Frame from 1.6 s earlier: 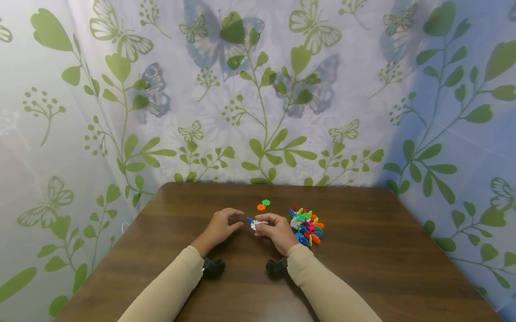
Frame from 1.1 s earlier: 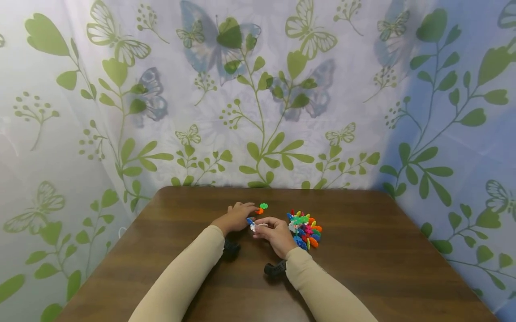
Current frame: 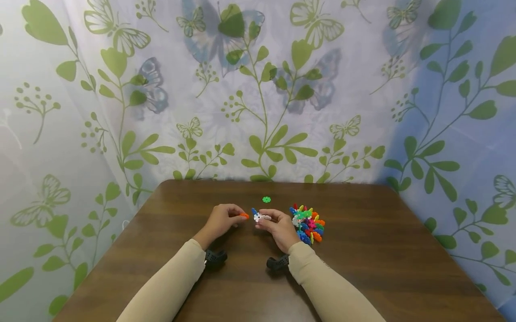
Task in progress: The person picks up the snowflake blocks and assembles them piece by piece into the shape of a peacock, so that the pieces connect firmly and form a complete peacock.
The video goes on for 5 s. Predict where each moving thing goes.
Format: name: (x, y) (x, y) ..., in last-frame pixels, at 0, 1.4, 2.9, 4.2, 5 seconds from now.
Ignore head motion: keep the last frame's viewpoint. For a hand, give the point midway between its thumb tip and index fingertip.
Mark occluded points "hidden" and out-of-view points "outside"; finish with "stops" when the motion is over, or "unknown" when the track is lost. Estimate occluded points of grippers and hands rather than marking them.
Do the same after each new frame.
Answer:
green snowflake block: (266, 199) (266, 199) (266, 199) (262, 212) (256, 215)

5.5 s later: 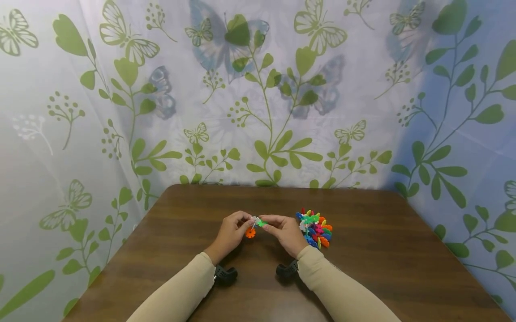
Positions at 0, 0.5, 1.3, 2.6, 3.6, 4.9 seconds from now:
large multicolored snowflake block assembly: (314, 229) (314, 229) (311, 227) (312, 228) (310, 235) (299, 229)
right hand: (265, 223) (265, 221) (313, 211) (315, 217) (313, 233) (302, 222)

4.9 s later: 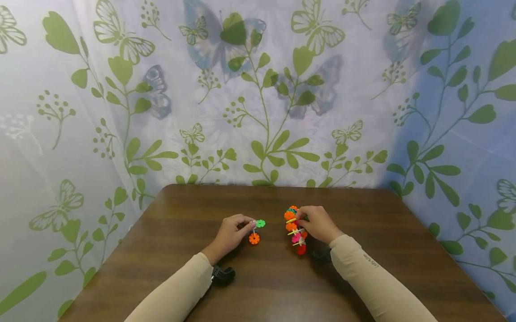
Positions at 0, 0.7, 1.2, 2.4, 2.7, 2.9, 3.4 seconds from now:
orange snowflake block: (254, 239) (258, 241) (259, 242) (262, 241) (262, 240) (267, 243) (276, 244)
green snowflake block: (260, 224) (266, 228) (267, 229) (266, 226) (266, 224) (267, 227) (272, 228)
small white and blue snowflake block assembly: (254, 226) (259, 230) (260, 230) (262, 230) (261, 230) (264, 233) (270, 239)
large multicolored snowflake block assembly: (297, 230) (281, 231) (279, 232) (276, 228) (273, 224) stops
left hand: (260, 225) (265, 229) (267, 230) (267, 229) (266, 229) (268, 234) (255, 214)
right hand: (300, 223) (286, 223) (283, 223) (286, 214) (279, 223) (283, 221) (289, 217)

